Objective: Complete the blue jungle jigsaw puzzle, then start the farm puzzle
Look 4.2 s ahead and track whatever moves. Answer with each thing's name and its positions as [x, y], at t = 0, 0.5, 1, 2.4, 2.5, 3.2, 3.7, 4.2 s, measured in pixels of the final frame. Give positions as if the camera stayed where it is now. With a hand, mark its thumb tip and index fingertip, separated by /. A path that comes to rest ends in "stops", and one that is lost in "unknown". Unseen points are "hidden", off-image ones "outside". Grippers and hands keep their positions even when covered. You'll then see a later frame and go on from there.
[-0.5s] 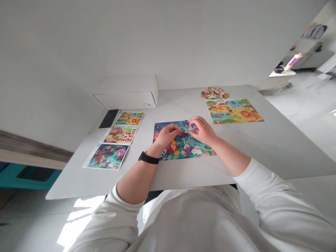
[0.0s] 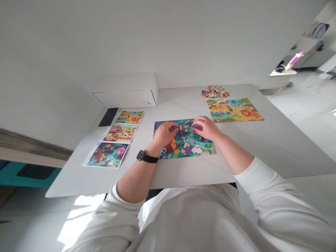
blue jungle jigsaw puzzle: [183, 139] [183, 139] [183, 139] [183, 139] [183, 139] [182, 140] [187, 152] [235, 149]
left hand: [176, 130]/[177, 128] [185, 140]/[187, 131] [186, 140]/[187, 131] [182, 142]/[182, 128] [179, 143]/[179, 127] [169, 158]/[172, 139] [171, 173]/[178, 150] [224, 170]/[224, 149]
right hand: [194, 129]/[192, 127] [192, 130]/[189, 129] [192, 130]/[188, 130] [193, 131]/[190, 130] [197, 129]/[194, 127] [207, 132]/[203, 125] [206, 156]/[204, 145] [252, 150]/[251, 145]

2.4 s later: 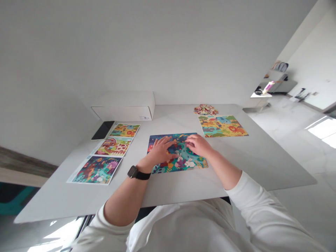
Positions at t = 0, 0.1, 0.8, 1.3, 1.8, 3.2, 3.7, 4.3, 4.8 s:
blue jungle jigsaw puzzle: [176, 153] [176, 153] [176, 154] [181, 166] [225, 163] [228, 154] stops
pile of farm puzzle pieces: [206, 110] [206, 110] [206, 110] [206, 110] [206, 110] [206, 110] [204, 109] [199, 110] [175, 116]
left hand: [176, 156]/[176, 142] [173, 157]/[174, 141] [163, 173]/[167, 153] [164, 189]/[172, 164] [217, 184]/[216, 163] [200, 121]/[199, 116] [205, 114]/[203, 105] [199, 116]/[199, 107] [177, 122]/[176, 113]
right hand: [187, 145]/[184, 144] [191, 143]/[188, 141] [200, 146]/[196, 139] [199, 170]/[197, 159] [241, 163]/[240, 158] [217, 120]/[215, 116] [205, 114]/[207, 106] [198, 114]/[199, 107] [175, 122]/[175, 113]

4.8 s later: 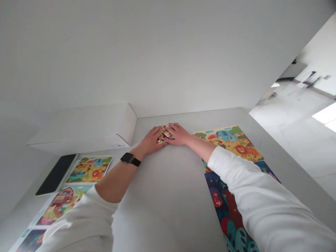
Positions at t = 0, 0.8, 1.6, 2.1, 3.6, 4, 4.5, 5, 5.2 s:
blue jungle jigsaw puzzle: [239, 200] [239, 200] [244, 188] [224, 156] [232, 155] stops
yellow safari jigsaw puzzle: [227, 146] [227, 146] [227, 146] [211, 126] stops
pile of farm puzzle pieces: [164, 134] [159, 152] [159, 152] [159, 152] [164, 151] [159, 150] [156, 156] stops
left hand: [167, 144]/[166, 129] [202, 191]/[204, 169] [249, 240]/[251, 210] [222, 186]/[226, 171] [165, 160]/[159, 139] [162, 159]/[160, 141] [147, 159]/[149, 151] [142, 167]/[140, 157] [146, 164]/[142, 154]
right hand: [166, 142]/[165, 128] [213, 166]/[209, 153] [269, 197]/[266, 181] [242, 161]/[243, 152] [188, 156]/[186, 142] [159, 145]/[160, 139] [173, 149]/[169, 143] [177, 159]/[175, 150] [175, 159]/[173, 150]

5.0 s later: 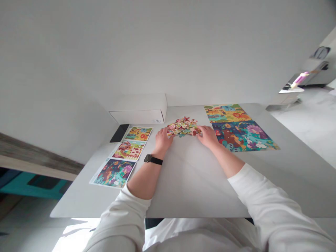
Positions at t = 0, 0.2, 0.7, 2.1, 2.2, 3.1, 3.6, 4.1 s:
brown and yellow puzzle piece: hidden hidden hidden [188, 135] [188, 135] [195, 139] [198, 151] [198, 150]
left hand: [172, 136]/[171, 129] [174, 135]/[172, 128] [175, 136]/[174, 129] [184, 139]/[185, 131] [184, 139]/[185, 131] [190, 146]/[191, 134] [151, 155]/[145, 147] [156, 155]/[150, 151]
right hand: [198, 134]/[196, 128] [195, 134]/[195, 128] [195, 135]/[193, 129] [192, 139]/[188, 130] [192, 139]/[188, 130] [199, 146]/[195, 138] [203, 153]/[199, 145] [203, 153]/[198, 146]

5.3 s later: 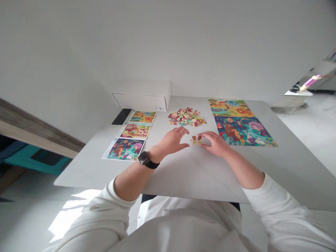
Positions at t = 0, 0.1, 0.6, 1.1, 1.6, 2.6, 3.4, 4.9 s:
brown and yellow puzzle piece: [196, 140] [197, 141] [196, 147] [193, 150] stops
left hand: [187, 145]/[188, 136] [191, 148]/[193, 141] [193, 153]/[194, 150] [189, 142]/[192, 143] [183, 137]/[188, 137] [183, 134]/[184, 127] [190, 147]/[192, 145] [171, 127]/[172, 124]
right hand: [201, 144]/[197, 137] [200, 146]/[197, 141] [199, 154]/[198, 151] [204, 140]/[201, 141] [207, 134]/[206, 138] [193, 129]/[189, 124] [191, 132]/[186, 126] [194, 125]/[190, 126]

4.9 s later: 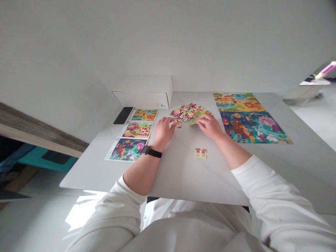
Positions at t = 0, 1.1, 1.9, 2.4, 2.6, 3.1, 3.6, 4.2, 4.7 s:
light green puzzle piece: [192, 122] [191, 128] [197, 132] [198, 131] [196, 133] [194, 132] [193, 130] [193, 130] hidden
left hand: [174, 125]/[175, 122] [189, 133]/[187, 130] [197, 151]/[200, 148] [198, 155]/[199, 153] [198, 157]/[199, 156] [189, 139]/[190, 134] [181, 133]/[179, 125] [179, 129]/[178, 122] [185, 133]/[186, 127]
right hand: [198, 122]/[194, 123] [195, 132]/[191, 126] [202, 134]/[199, 129] [202, 135]/[199, 130] [200, 136]/[198, 133] [198, 137]/[194, 134] [195, 133]/[192, 127] [194, 129]/[193, 124] [187, 123]/[187, 118]

